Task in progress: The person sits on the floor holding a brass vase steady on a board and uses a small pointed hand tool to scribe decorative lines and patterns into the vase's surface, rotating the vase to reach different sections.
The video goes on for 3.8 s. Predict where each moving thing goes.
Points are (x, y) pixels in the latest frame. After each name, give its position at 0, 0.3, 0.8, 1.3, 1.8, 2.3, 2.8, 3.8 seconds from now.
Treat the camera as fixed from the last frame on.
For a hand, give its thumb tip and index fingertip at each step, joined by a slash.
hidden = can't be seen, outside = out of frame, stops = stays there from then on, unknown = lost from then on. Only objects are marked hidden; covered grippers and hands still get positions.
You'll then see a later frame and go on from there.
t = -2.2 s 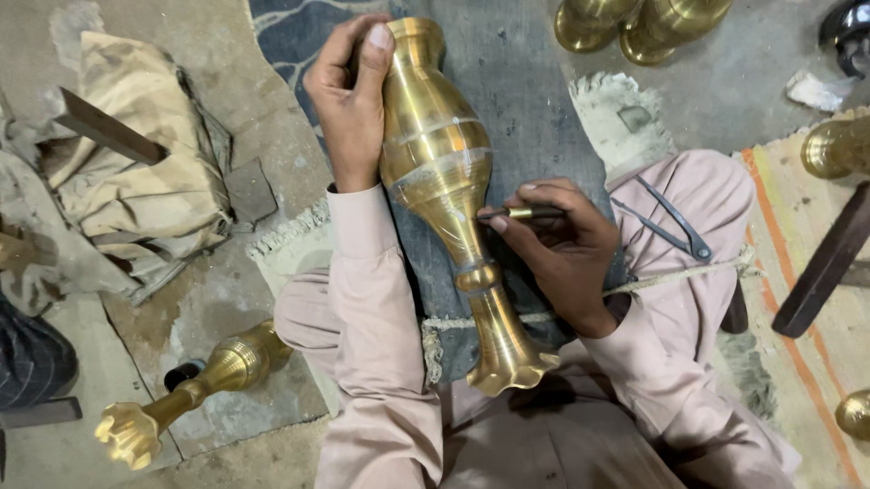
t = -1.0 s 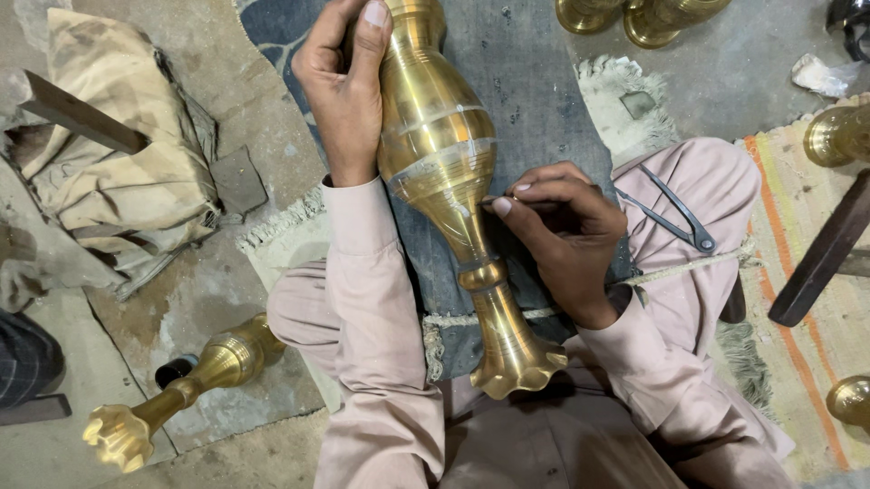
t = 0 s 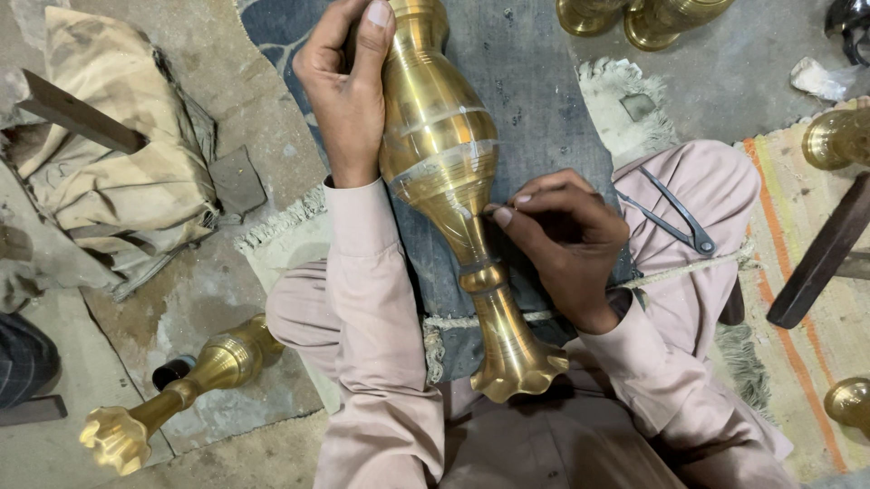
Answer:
small pointed scribing tool: (523, 211) (518, 218) (516, 228) (514, 231) (511, 246) (519, 206) stops
right hand: (506, 214)/(518, 207) (504, 219)/(519, 212) (502, 229)/(517, 223) (497, 235)/(513, 229) (491, 248)/(504, 241) (503, 211)/(520, 196) (500, 206)/(513, 195) (499, 212)/(514, 205)

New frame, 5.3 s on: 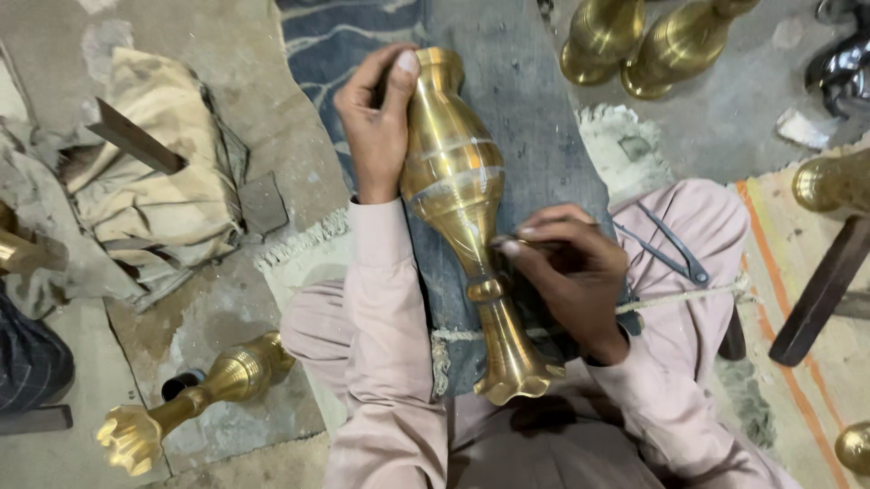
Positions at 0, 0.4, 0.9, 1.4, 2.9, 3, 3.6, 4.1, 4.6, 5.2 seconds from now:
brass vase with silver bands: (459, 211) (464, 207) (478, 229) (475, 232) (449, 159) (448, 154) (444, 157) stops
small pointed scribing tool: (526, 242) (550, 307) (582, 395) (598, 379) (583, 278) (572, 272) (517, 179) (478, 177) (479, 172) (480, 170)
left hand: (410, 62)/(411, 47) (415, 58)/(416, 41) (437, 361)/(440, 338) (479, 405)/(492, 381) (485, 325)/(499, 308) (487, 325)/(500, 309) (488, 332)/(495, 307) (485, 331)/(492, 307) stops
right hand: (513, 248)/(528, 237) (562, 389)/(559, 356) (536, 410)/(534, 391) (549, 388)/(559, 379) (565, 313)/(552, 272) (570, 309)/(547, 256) (508, 199)/(505, 182) (462, 196)/(459, 180) stops

